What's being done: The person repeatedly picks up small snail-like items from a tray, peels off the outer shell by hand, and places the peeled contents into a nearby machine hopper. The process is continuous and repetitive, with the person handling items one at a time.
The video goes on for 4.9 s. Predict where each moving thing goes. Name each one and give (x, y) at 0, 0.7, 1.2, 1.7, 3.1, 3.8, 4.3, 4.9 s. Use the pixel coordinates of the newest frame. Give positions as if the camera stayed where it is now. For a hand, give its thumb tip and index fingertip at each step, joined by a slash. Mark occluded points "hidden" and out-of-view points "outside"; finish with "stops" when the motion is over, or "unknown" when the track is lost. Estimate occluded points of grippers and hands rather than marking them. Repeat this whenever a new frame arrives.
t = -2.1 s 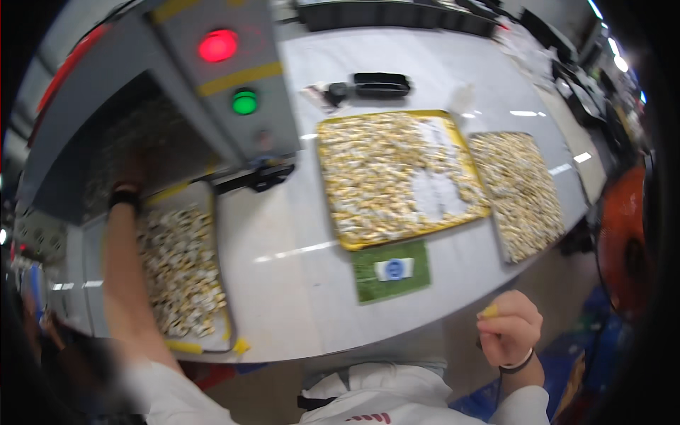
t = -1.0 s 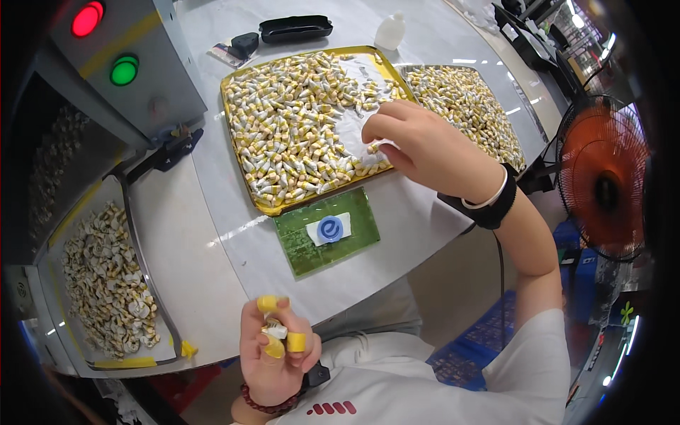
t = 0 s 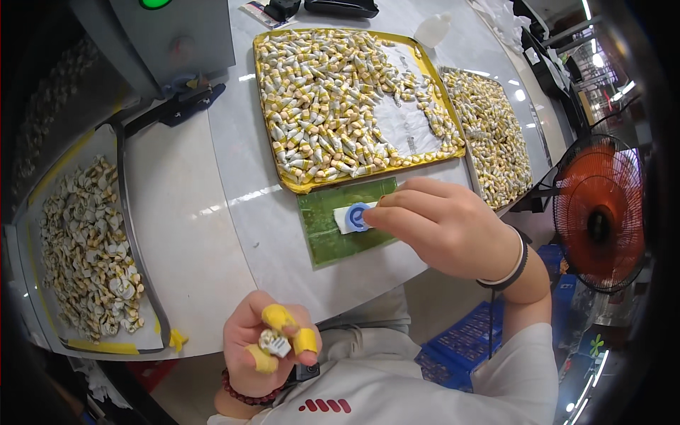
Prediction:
small white and gold figurine body: (275, 343) (300, 353) (311, 339) (352, 343) (358, 340) (305, 315) (308, 324) (317, 325)
white and yellow cone-shaped figurine arm: hidden hidden hidden (357, 332) (384, 341) (320, 320) (326, 330) (336, 332)
slim white and yellow figurine arm: hidden hidden hidden hidden hidden (495, 129) (358, 221) (369, 227)
left hand: (240, 359)/(285, 322) (270, 382)/(308, 331) (263, 350)/(327, 323) (324, 336)/(360, 336) (364, 357)/(349, 319) (314, 335)/(299, 292) (319, 340)/(308, 304) (331, 346)/(317, 306)
right hand: (397, 226)/(379, 217) (396, 226)/(386, 217) (394, 227)/(380, 222) (398, 322)/(378, 319) (430, 311)/(418, 304) (493, 139)/(490, 133) (398, 230)/(374, 214) (402, 236)/(380, 225)

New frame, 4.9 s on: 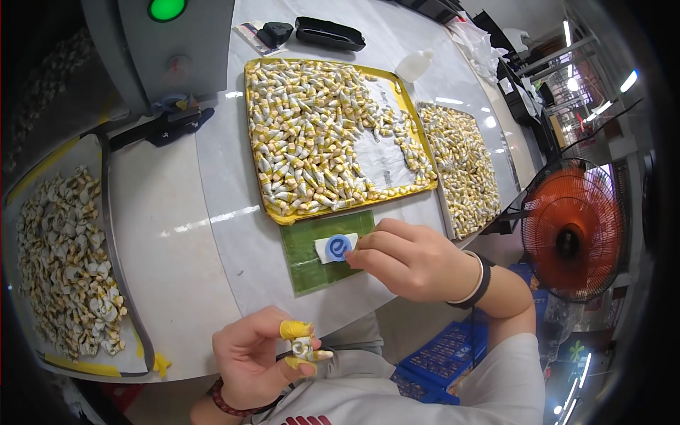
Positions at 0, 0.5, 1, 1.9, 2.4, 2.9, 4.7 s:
small white and gold figurine body: (303, 348) (334, 368) (352, 369) (363, 367) (361, 362) (81, 324) hidden
white and yellow cone-shaped figurine arm: (322, 355) (354, 373) hidden hidden hidden hidden hidden
slim white and yellow figurine arm: (346, 256) (356, 355) (364, 360) (377, 359) hidden hidden hidden
left hand: (318, 368)/(302, 331) (350, 370)/(328, 354) (354, 374)/(344, 358) (360, 365)/(360, 342) (366, 370)/(365, 349) (92, 332)/(71, 312) outside
right hand: (378, 264)/(358, 255) (376, 347)/(369, 343) (372, 360)/(375, 355) (384, 364)/(389, 353) (380, 363)/(381, 351) (403, 312)/(410, 274) (399, 279)/(400, 261)

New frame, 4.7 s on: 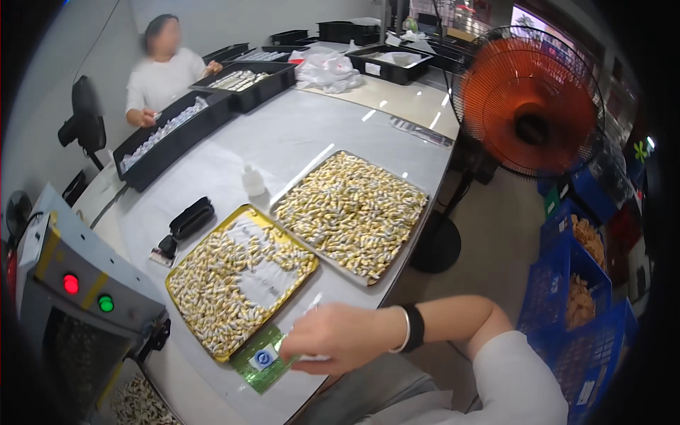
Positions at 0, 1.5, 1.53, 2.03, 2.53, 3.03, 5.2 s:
small white and gold figurine body: hidden outside outside outside (292, 424) outside outside
white and yellow cone-shaped figurine arm: hidden (284, 360) (283, 360) (266, 360) (269, 418) hidden hidden
left hand: outside outside/(293, 418) outside/(295, 418) outside/(294, 420) (270, 424)/(311, 418) outside/(335, 416) outside/(245, 422)
right hand: (297, 363)/(287, 352) (291, 358)/(282, 356) (292, 357)/(282, 355) (281, 356)/(267, 356) (276, 406)/(258, 409) (285, 414)/(272, 420) (334, 219)/(333, 213)

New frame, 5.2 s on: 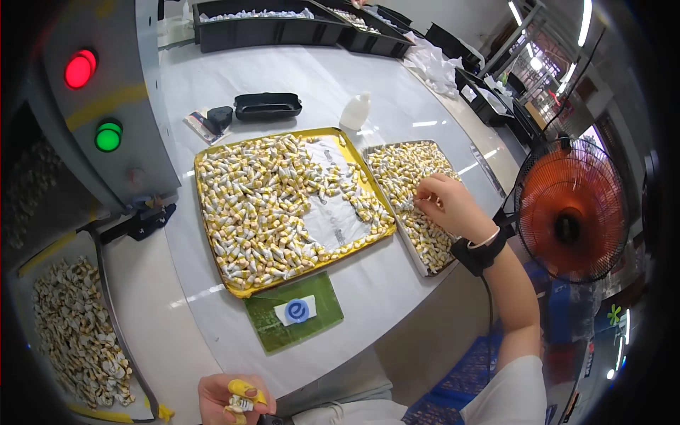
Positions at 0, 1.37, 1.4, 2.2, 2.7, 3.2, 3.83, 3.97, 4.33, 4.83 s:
small white and gold figurine body: (241, 404) (276, 403) (283, 402) (334, 422) (345, 422) (331, 408) (336, 413) outside hidden hidden
white and yellow cone-shaped figurine arm: hidden (291, 406) (299, 406) outside outside hidden hidden hidden hidden hidden
slim white and yellow figurine arm: hidden (318, 337) (328, 347) (339, 411) (347, 412) (344, 406) hidden hidden hidden hidden
left hand: (236, 420)/(251, 386) (284, 415)/(263, 392) (292, 413)/(268, 393) (338, 417)/(326, 409) (334, 419)/(331, 408) (335, 412)/(325, 392) (327, 421)/(323, 401) outside/(222, 418) (53, 245)/(49, 213) (82, 158)/(80, 146)
right hand: (425, 203)/(427, 197) (340, 345)/(330, 337) (340, 355)/(331, 349) (350, 410)/(354, 409) (354, 412)/(354, 409) (357, 406)/(353, 397) (352, 412)/(358, 395) (370, 360)/(373, 346) (366, 310)/(368, 304) (348, 318)/(345, 313)

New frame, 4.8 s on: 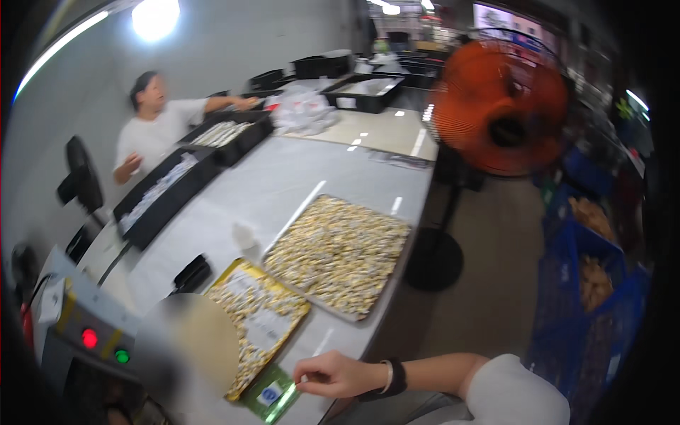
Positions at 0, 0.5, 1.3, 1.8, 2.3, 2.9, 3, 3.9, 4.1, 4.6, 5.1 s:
white and yellow cone-shaped figurine arm: hidden hidden hidden (244, 336) (273, 404) (277, 397) (273, 397) hidden hidden outside outside
right hand: (302, 388)/(301, 385) (276, 399)/(274, 390) (249, 332)/(240, 330) (249, 331)/(248, 330) (280, 399)/(272, 399) (295, 391)/(277, 393) (291, 393)/(272, 393) outside outside outside (328, 264)/(317, 260)

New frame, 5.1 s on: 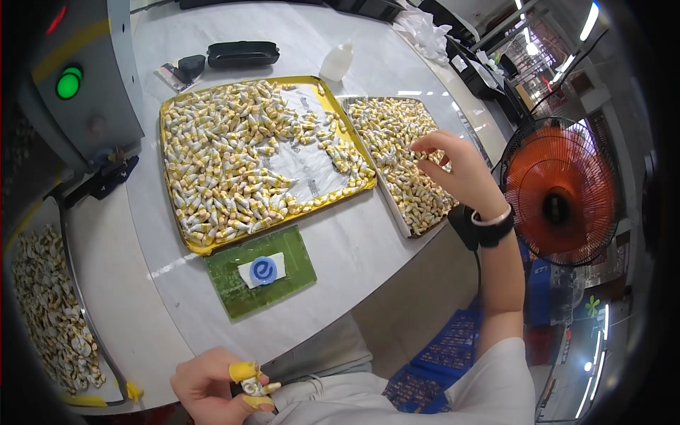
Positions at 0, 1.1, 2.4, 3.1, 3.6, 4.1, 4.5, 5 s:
small white and gold figurine body: (253, 387) (223, 386) (304, 385) (304, 379) (314, 375) (277, 373) (277, 368) (277, 362)
white and yellow cone-shaped figurine arm: (272, 387) (233, 396) (321, 388) hidden hidden hidden hidden hidden
slim white and yellow figurine arm: hidden (270, 276) (305, 375) (313, 373) hidden hidden hidden hidden
left hand: (274, 404)/(247, 372) (223, 407)/(226, 364) (308, 387)/(291, 373) (310, 379)/(295, 352) (312, 382)/(296, 354) (284, 375)/(269, 354) (254, 353)/(242, 345) (256, 356)/(244, 345)
right hand: (424, 161)/(418, 148) (306, 286)/(283, 271) (314, 373)/(312, 373) (329, 388)/(317, 374) (326, 380)/(320, 368) (301, 383)/(303, 376) (312, 381)/(295, 368) (315, 384)/(298, 372)

